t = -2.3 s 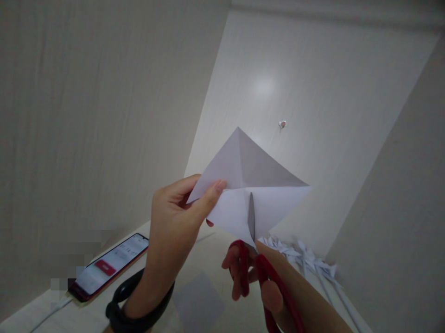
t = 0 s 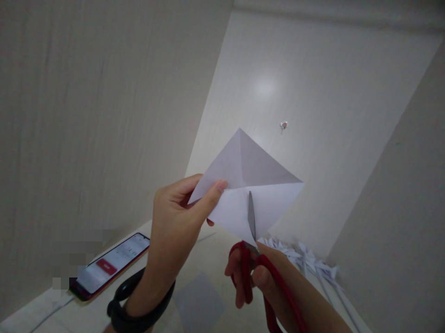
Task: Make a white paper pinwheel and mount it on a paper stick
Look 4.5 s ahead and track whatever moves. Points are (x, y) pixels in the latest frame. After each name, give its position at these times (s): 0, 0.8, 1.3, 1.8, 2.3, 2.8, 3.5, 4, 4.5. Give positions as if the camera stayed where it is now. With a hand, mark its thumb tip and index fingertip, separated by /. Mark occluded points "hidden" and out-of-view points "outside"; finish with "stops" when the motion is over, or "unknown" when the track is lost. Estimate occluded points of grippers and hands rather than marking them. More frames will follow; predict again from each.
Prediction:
red-handled scissors: (254, 252) hidden hidden hidden (252, 251) (252, 249) (253, 256) (253, 259) (254, 261)
left hand: (222, 184)/(221, 195) (222, 183)/(221, 197) (222, 184)/(220, 196) (222, 183)/(220, 196) (222, 183)/(221, 197) (221, 184)/(215, 204) (210, 183)/(202, 220) (210, 185)/(203, 222) (220, 182)/(220, 221)

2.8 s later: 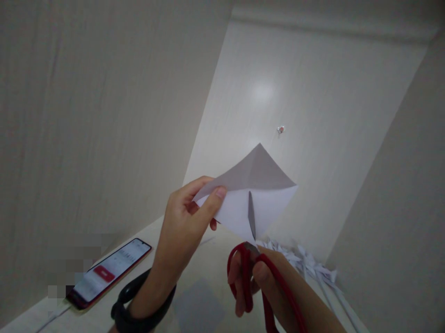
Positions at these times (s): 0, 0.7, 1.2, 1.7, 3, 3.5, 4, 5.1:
creased white paper square: (248, 188) (245, 190) (247, 191) (246, 193) (270, 178) (273, 175) (243, 179) (273, 175)
red-handled scissors: (253, 252) (254, 259) (254, 261) (255, 263) (268, 248) (268, 259) (260, 258) (269, 238)
left hand: (222, 189)/(217, 209) (212, 188)/(204, 224) (212, 190)/(205, 227) (222, 188)/(222, 225) (203, 207)/(187, 232) (218, 210)/(195, 235) (249, 208)/(248, 202) outside/(279, 263)
right hand: (251, 254)/(239, 294) (249, 264)/(229, 308) unknown

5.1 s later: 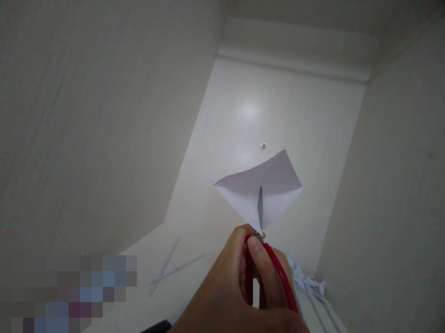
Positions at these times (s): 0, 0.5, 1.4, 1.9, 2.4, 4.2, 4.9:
creased white paper square: (260, 185) (245, 190) (242, 204) (242, 204) (241, 237) hidden hidden
red-handled scissors: (259, 240) (254, 243) hidden hidden outside hidden hidden
left hand: outside/(268, 261) (248, 226)/(239, 209) (215, 201)/(210, 226) (213, 201)/(210, 226) (205, 234)/(182, 284) unknown
right hand: (248, 254)/(232, 265) (249, 242)/(250, 293) unknown

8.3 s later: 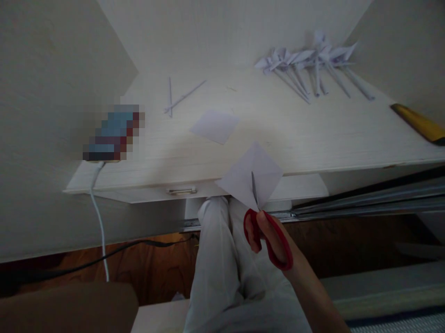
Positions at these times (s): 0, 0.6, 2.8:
creased white paper square: (251, 174) (253, 174) (249, 197)
red-handled scissors: (259, 214) (259, 213) (261, 238)
right hand: (258, 209)/(254, 239) (257, 210)/(251, 238) (263, 243)/(252, 269)

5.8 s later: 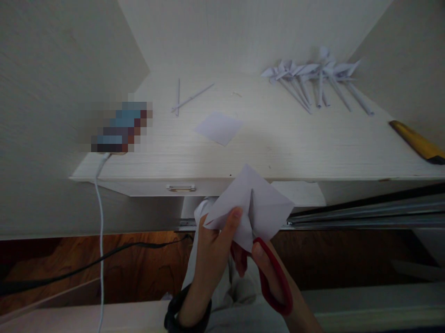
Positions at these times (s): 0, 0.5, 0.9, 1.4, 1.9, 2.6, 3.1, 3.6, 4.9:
creased white paper square: (250, 202) (240, 199) (217, 200) (232, 237) (243, 215) (246, 214) (227, 203) hidden (228, 199)
red-handled scissors: (255, 242) (252, 246) (256, 249) (286, 223) (300, 231) (297, 227) (285, 231) (253, 258) (251, 259)
left hand: (238, 208)/(241, 224) (229, 203)/(231, 209) (208, 198)/(207, 195) (227, 218)/(221, 212) unknown
right hand: (252, 242)/(242, 272) (250, 257)/(237, 273) (263, 264)/(252, 276) (259, 231)/(256, 226) (265, 225)/(266, 232) (265, 228)/(264, 233) (266, 234)/(260, 248) (264, 276)/(240, 279) (259, 277)/(233, 286)

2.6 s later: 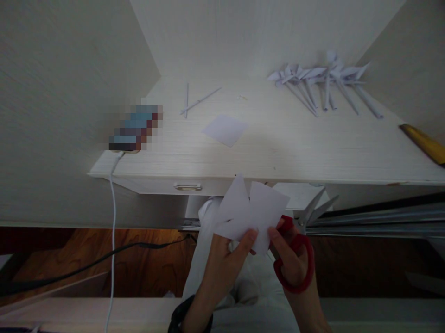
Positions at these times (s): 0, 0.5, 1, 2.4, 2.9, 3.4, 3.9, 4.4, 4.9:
creased white paper square: (250, 213) (232, 202) hidden (233, 197) (230, 195) (236, 198) (240, 199) (246, 199) (247, 201)
red-handled scissors: (300, 228) (289, 230) (257, 255) (254, 257) (254, 253) (256, 258) (256, 257) stops
left hand: (252, 228)/(250, 232) (239, 217)/(236, 228) unknown
right hand: (269, 228)/(267, 232) (270, 232)/(263, 246) (267, 271)/(243, 276) (262, 273)/(236, 283) (259, 270)/(242, 280) (262, 272)/(244, 286) stops

